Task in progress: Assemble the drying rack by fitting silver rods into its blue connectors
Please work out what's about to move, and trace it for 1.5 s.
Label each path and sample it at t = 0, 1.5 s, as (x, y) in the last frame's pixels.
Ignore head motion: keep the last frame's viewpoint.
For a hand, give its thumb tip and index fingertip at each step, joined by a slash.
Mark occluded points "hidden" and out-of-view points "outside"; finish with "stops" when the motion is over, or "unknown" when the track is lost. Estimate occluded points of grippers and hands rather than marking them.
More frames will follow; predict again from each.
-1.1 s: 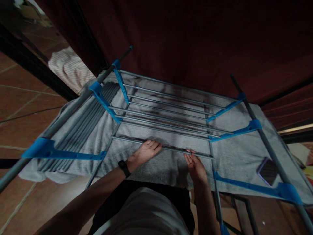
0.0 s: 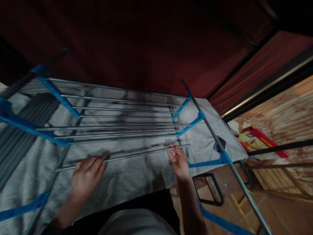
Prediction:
silver metal rod: (131, 155) (145, 152)
left hand: (105, 163)/(107, 159) (87, 166)/(98, 154)
right hand: (176, 146)/(176, 148) (183, 146)/(185, 144)

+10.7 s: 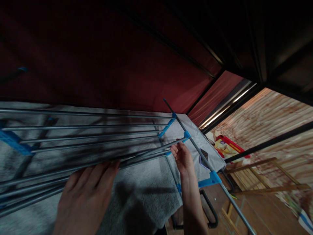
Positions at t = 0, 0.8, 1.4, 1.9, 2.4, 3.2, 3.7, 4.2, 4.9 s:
silver metal rod: (122, 159) (120, 155) (113, 155) (117, 152) (118, 154) (125, 154) (125, 151) (125, 154) (117, 153)
left hand: (107, 180)/(119, 164) (104, 165)/(121, 155) (114, 158)/(120, 154) (117, 158)/(120, 155) (115, 162)/(120, 154) (111, 130)/(113, 113) outside outside unknown
right hand: (179, 143)/(179, 143) (183, 145)/(187, 136) (181, 148)/(186, 139) unknown

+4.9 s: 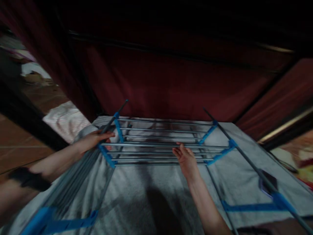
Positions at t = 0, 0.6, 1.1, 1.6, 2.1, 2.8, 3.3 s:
silver metal rod: (167, 146) (171, 144) (170, 144) (168, 145) (173, 146) stops

